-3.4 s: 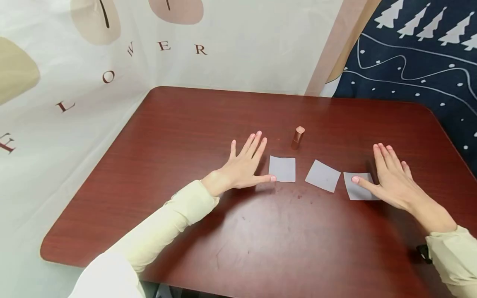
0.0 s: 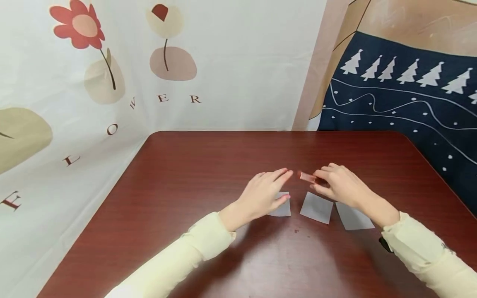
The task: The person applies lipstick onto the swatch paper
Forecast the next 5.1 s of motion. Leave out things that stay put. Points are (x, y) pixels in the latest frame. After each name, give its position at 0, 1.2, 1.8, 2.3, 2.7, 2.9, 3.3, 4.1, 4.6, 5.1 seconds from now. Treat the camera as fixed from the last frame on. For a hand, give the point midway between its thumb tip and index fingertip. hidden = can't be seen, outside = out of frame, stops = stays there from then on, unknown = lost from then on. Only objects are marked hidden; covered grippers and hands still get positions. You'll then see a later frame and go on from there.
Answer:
rose-gold lipstick tube: (317, 180) (359, 181) (352, 185) (328, 170) (312, 171) (311, 171) (310, 171) (311, 178) stops
rose-gold lipstick cap: (305, 176) (259, 176) (275, 174) stops
left hand: (283, 186) (256, 177) (272, 177) (295, 170) (308, 163) (308, 162) (306, 162) (308, 167) stops
right hand: (307, 185) (351, 190) (343, 194) (322, 180) (307, 179) (307, 178) (309, 177) (309, 183) stops

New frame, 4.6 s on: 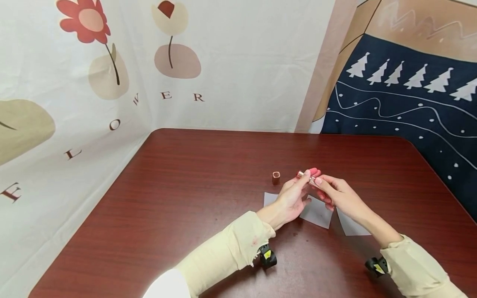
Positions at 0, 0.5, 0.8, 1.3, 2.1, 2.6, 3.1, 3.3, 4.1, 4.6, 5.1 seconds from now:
rose-gold lipstick tube: (313, 180) (312, 181) (309, 183) (298, 182) (282, 188) stops
left hand: (309, 170) (309, 172) (308, 178) (260, 198) unknown
right hand: (309, 186) (308, 187) (305, 189) (289, 185) (273, 192) stops

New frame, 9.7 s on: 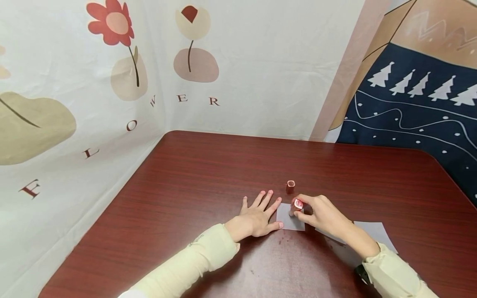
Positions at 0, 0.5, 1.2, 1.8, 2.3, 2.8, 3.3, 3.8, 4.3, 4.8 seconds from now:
rose-gold lipstick tube: (297, 206) (296, 208) (296, 208) (295, 209) (296, 210) (295, 212) (296, 212) (296, 214) stops
right hand: (289, 212) (288, 212) (287, 213) (287, 214) (286, 216) (286, 217) (286, 218) (286, 219) (286, 221) (287, 223)

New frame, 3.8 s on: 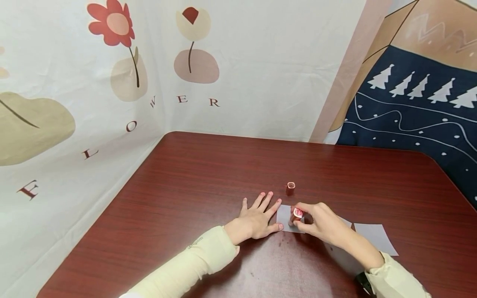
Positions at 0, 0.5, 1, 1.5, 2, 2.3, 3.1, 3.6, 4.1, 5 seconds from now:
rose-gold lipstick tube: (297, 215) (297, 217) (298, 218) (298, 220) (299, 221) (299, 221) (299, 222) stops
right hand: (286, 221) (287, 223) (287, 225) (288, 225) (288, 227) (288, 227) (290, 229) (289, 230) stops

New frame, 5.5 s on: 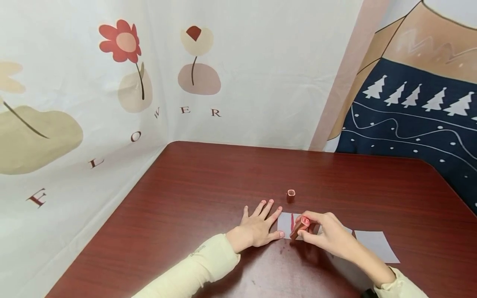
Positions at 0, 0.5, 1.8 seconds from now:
rose-gold lipstick tube: (301, 227) (318, 217) (359, 211)
square white swatch paper: (346, 232) (346, 232) (357, 243)
right hand: (292, 233) (308, 221) (348, 215)

